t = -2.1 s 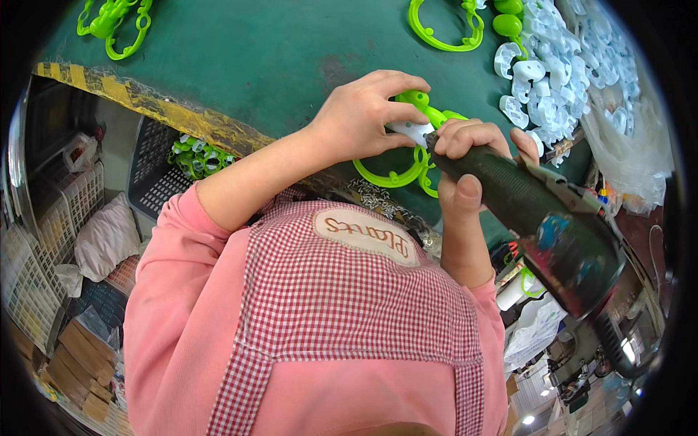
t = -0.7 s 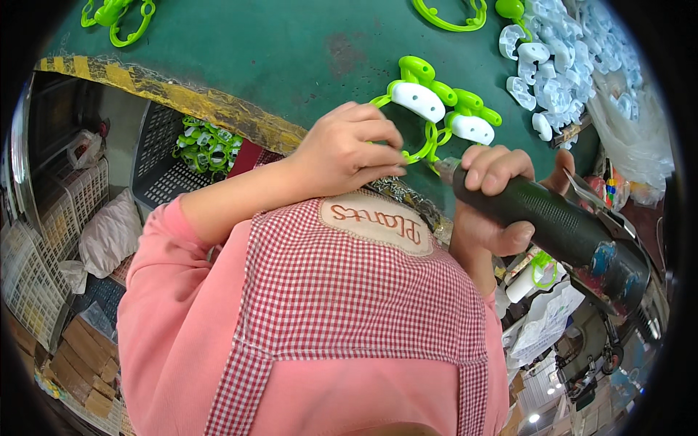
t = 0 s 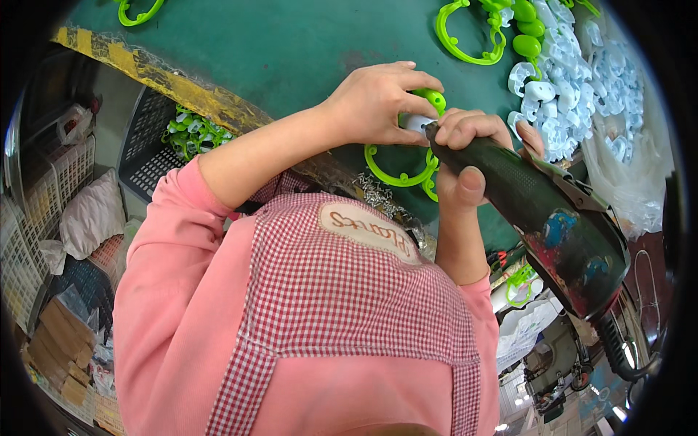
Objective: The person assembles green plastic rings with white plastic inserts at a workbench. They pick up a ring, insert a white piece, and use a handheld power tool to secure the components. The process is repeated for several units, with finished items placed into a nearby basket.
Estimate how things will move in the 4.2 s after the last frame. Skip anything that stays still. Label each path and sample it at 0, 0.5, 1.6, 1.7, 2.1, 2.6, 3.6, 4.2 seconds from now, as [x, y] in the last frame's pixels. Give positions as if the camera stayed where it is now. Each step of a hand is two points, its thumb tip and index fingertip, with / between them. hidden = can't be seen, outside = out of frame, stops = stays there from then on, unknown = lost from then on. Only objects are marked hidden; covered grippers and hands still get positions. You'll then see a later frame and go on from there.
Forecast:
black electric screwdriver: [529, 207] [504, 256] [554, 264] [563, 255] [563, 206] [517, 262] [550, 262] [562, 172]
assembled green and white ring toy: [406, 140] [417, 140] [436, 141] [436, 141] [422, 139] [422, 143] [419, 131] [415, 145]
left hand: [417, 128]/[432, 110] [415, 129]/[429, 110] [419, 174]/[434, 160] [430, 151]/[446, 130] [430, 139]/[439, 122] [436, 136]/[444, 120] [392, 202]/[407, 181] [419, 147]/[432, 141]
right hand: [460, 189]/[505, 115] [463, 251]/[503, 168] [528, 297]/[585, 199] [539, 272]/[590, 187] [508, 181]/[537, 124] [477, 266]/[514, 183] [532, 297]/[592, 202] [471, 150]/[535, 82]

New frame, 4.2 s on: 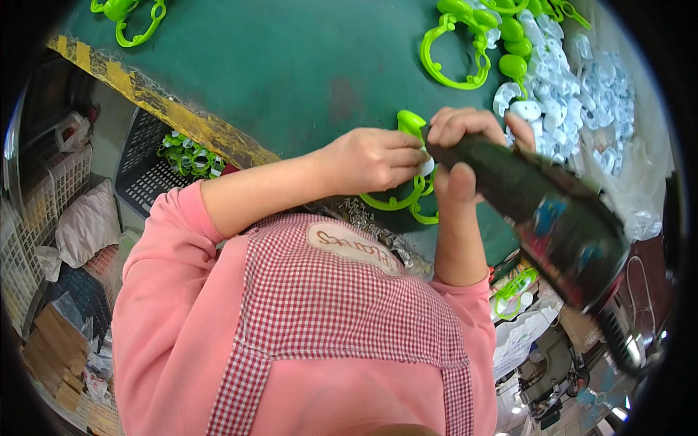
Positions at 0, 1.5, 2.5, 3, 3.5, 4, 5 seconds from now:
black electric screwdriver: [529, 207] [558, 293] stops
assembled green and white ring toy: [399, 169] [269, 159] hidden hidden hidden hidden hidden
assembled green and white ring toy: [428, 196] [456, 190] [171, 186] hidden hidden hidden hidden
green plastic ring with ears: [458, 46] [458, 46] [458, 46] [429, 108] [396, 102] [397, 127] [429, 183]
white insert with screw holes: [526, 110] [526, 110] [526, 110] [526, 110] [526, 110] [526, 110] [478, 138]
white plastic shell insert: [506, 144] [506, 144] [506, 144] [506, 144] [507, 128] [478, 179] [439, 164]
left hand: [403, 170]/[416, 164] [268, 152]/[262, 90] [196, 147]/[197, 97] [418, 61]/[422, 76] [394, 77]/[402, 70] [391, 96]/[403, 89] [433, 162]/[438, 131]
right hand: [447, 180]/[514, 110] [458, 195]/[467, 192] [439, 102]/[452, 89] [427, 160]/[433, 147] [504, 130]/[512, 131] [474, 186]/[480, 185] [441, 170]/[447, 156]

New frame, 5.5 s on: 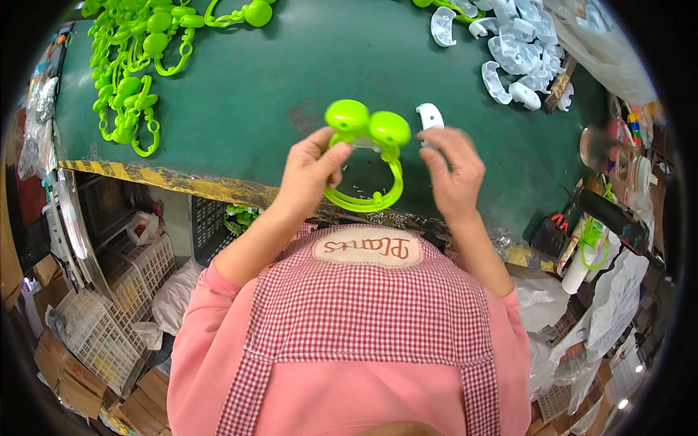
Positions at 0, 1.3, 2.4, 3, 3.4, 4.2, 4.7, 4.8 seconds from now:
green plastic ring with ears: [364, 155] [354, 117] [341, 107] stops
green plastic ring with ears: [240, 12] [241, 1] [392, 146] [408, 146] [458, 162] [433, 158] [440, 174] [442, 176]
white insert with screw holes: [431, 118] [347, 99] [341, 94] stops
white plastic shell insert: hidden hidden hidden [480, 60] [456, 143] [431, 147] [441, 161] [443, 163]
white insert with screw holes: hidden hidden hidden hidden [501, 86] [484, 94] [504, 131] [506, 131]
white plastic shell insert: outside outside outside [366, 30] stops
left hand: [347, 142]/[356, 133] [261, 36]/[242, 13] [368, 133]/[373, 112] [387, 129]/[389, 104] [442, 142]/[436, 110] [418, 142]/[419, 132] [433, 152]/[429, 147] [435, 149]/[432, 146]
right hand: [415, 151]/[428, 125] [353, 98]/[376, 74] outside [479, 58]/[496, 38] [453, 139]/[477, 125] [483, 114]/[489, 95] [507, 127]/[515, 117] [499, 135]/[514, 120]

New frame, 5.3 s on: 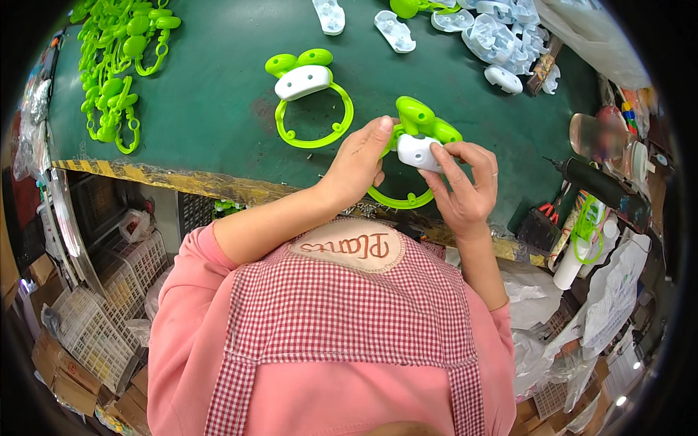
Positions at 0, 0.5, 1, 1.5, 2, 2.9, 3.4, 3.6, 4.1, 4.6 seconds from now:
green plastic ring with ears: [412, 153] [422, 148] [411, 164] [398, 162] [396, 164] [425, 162] [429, 188] [435, 194] [425, 224] [410, 225]
white plastic shell insert: [409, 140] [405, 131] hidden hidden hidden [405, 145] [427, 164] [438, 168] [423, 201] [407, 204]
white insert with screw holes: [421, 153] [428, 157] [414, 157] [398, 161] [403, 150] [429, 177] [410, 203] [413, 204] [419, 239] [376, 235]
left hand: [384, 113]/[405, 127] [425, 162]/[414, 119] [413, 154]/[408, 138] [402, 161]/[402, 141] [396, 160]/[406, 141] [416, 199]/[393, 122] [419, 210]/[422, 145] [420, 215]/[425, 145] [400, 221]/[419, 191] [391, 246]/[402, 184]
right hand: [427, 168]/[435, 145] [432, 169]/[485, 130] [433, 159]/[436, 123] [428, 173]/[419, 135] [490, 147]/[505, 152] [436, 188]/[457, 138] [427, 186]/[440, 144] [430, 182]/[439, 146] [439, 196]/[425, 178] [400, 250]/[436, 188]

